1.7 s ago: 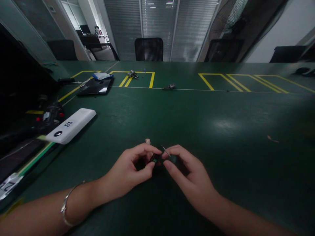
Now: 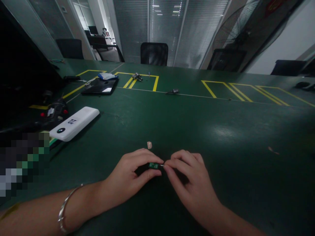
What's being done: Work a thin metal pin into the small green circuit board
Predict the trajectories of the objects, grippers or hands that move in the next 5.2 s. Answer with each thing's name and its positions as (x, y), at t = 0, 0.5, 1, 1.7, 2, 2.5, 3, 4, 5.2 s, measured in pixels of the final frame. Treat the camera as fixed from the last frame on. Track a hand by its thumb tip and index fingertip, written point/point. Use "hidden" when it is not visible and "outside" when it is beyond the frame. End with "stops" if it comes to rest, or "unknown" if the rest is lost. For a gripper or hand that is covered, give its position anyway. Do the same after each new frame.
small black module with green circuit board: (155, 167) (155, 168) (153, 166) (152, 159) (155, 161) (156, 160) (155, 150) (157, 161) (155, 170)
thin metal pin tool with teal handle: (165, 166) (164, 167) (164, 167) (162, 169) (164, 168) (160, 172) (165, 166) (167, 162) (163, 171)
left hand: (160, 171)/(166, 164) (158, 172)/(164, 163) (161, 175)/(166, 166) (155, 161)/(164, 155) (158, 165)/(166, 155) (159, 164)/(160, 160) (154, 151)/(157, 142) (158, 165)/(161, 158) (155, 176)/(159, 171)
right hand: (168, 166)/(164, 170) (166, 167)/(163, 172) (167, 167)/(162, 171) (165, 168)/(162, 174) (166, 169)/(161, 171) (164, 175)/(158, 177) (169, 167)/(163, 172) (170, 164)/(164, 169) (172, 179)/(161, 174)

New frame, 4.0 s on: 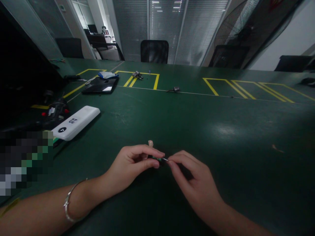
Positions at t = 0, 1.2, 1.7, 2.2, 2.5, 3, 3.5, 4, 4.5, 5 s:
small black module with green circuit board: (158, 160) (156, 169) (155, 173) (158, 163) (160, 163) (159, 161) (161, 166) (162, 170) (161, 169) (158, 162)
thin metal pin tool with teal handle: (168, 161) (164, 170) (161, 179) (169, 171) (171, 172) (177, 174) (176, 175) (176, 178) (178, 181) (179, 181)
left hand: (159, 164)/(162, 157) (157, 174)/(160, 170) (167, 205)/(160, 172) (161, 175)/(166, 155) (161, 177)/(168, 153) (160, 174)/(164, 149) (163, 182)/(167, 156) (166, 188)/(172, 160) (164, 176)/(171, 163) (161, 168)/(170, 158)
right hand: (171, 163)/(166, 168) (174, 178)/(162, 172) (170, 184)/(163, 182) (169, 173)/(166, 175) (168, 173)/(169, 176) (171, 172)/(174, 176) (169, 173)/(174, 177) (167, 177)/(171, 181) (163, 178)/(169, 185) (166, 178)/(170, 183)

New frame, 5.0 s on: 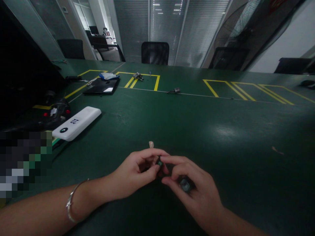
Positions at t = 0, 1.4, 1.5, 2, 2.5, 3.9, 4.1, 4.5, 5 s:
small black module with green circuit board: (160, 163) (158, 160) (158, 160) (158, 162) (160, 160) (159, 160) (159, 158) (157, 160) (158, 157)
thin metal pin tool with teal handle: (181, 182) (169, 163) (169, 163) (169, 164) (169, 165) (170, 162) (170, 161) (167, 163) (169, 160)
left hand: (163, 169)/(171, 159) (158, 163)/(166, 157) (158, 164)/(165, 157) (161, 170)/(166, 161) (156, 155)/(166, 152) (160, 163)/(164, 158) (161, 162)/(164, 156) (158, 164)/(161, 157) (157, 159)/(160, 154)
right hand: (168, 179)/(172, 184) (171, 166)/(165, 168) (171, 165)/(165, 168) (171, 167)/(164, 169) (170, 167)/(162, 170) (172, 166)/(164, 167) (171, 165)/(163, 167) (168, 166)/(161, 167) (169, 163)/(162, 165)

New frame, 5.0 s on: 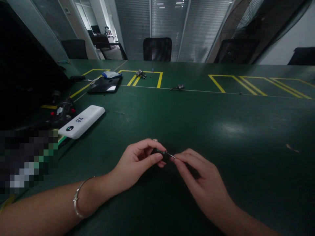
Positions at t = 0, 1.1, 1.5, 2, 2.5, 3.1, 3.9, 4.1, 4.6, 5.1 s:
small black module with green circuit board: (163, 155) (166, 164) (163, 166) (170, 156) (171, 164) (172, 164) (166, 161) (166, 160) (161, 155) (159, 151)
thin metal pin tool with teal handle: (176, 158) (175, 162) (172, 167) (185, 168) (190, 176) (189, 173) (190, 170) (188, 168) (184, 156) (172, 156)
left hand: (162, 157)/(166, 152) (172, 178)/(168, 155) (169, 177)/(169, 157) (164, 165)/(169, 142) (171, 178)/(177, 156) (173, 177)/(177, 156) (165, 165)/(172, 154) (165, 164)/(171, 153) (166, 162)/(172, 149) (163, 157)/(167, 149)
right hand: (175, 161)/(168, 163) (180, 170)/(169, 161) (176, 173)/(165, 157) (176, 168)/(173, 151) (176, 172)/(174, 153) (176, 171)/(173, 156) (178, 168)/(172, 160) (177, 168)/(172, 162) (185, 162)/(177, 150) (177, 165)/(165, 152)

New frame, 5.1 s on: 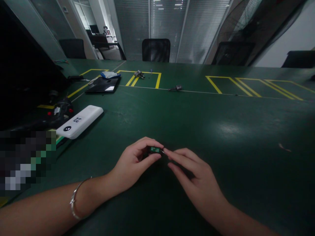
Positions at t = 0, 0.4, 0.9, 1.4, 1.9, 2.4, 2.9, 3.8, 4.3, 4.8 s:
small black module with green circuit board: (155, 150) (157, 153) (157, 153) (155, 150) (160, 151) (163, 155) (158, 149) stops
left hand: (159, 155)/(163, 147) (162, 158)/(167, 151) (161, 160)/(167, 151) (160, 156)/(164, 146) (158, 150)/(166, 143) (163, 160)/(163, 151) (158, 154)/(160, 145) (161, 155)/(163, 148) (160, 155)/(163, 149) (157, 151)/(161, 146)

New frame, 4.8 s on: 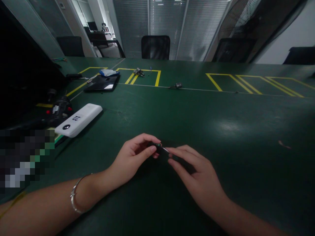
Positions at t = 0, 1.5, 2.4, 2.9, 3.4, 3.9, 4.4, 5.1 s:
small black module with green circuit board: (158, 147) (163, 161) (166, 159) (166, 160) (165, 158) (161, 156) (164, 157) (163, 154)
thin metal pin tool with teal handle: (168, 152) (169, 155) (179, 163) (176, 169) (177, 165) (177, 164) (177, 162) (177, 162)
left hand: (157, 148)/(160, 143) (168, 178)/(166, 157) (164, 169)/(170, 150) (165, 170)/(171, 154) (163, 164)/(169, 153) (161, 159)/(167, 150) (164, 164)/(167, 150) (161, 159)/(168, 146)
right hand: (172, 160)/(163, 151) (178, 165)/(166, 155) (174, 165)/(173, 153) (176, 170)/(169, 158) (170, 166)/(167, 157) (171, 166)/(163, 154) (171, 164)/(168, 162) (173, 165)/(166, 159)

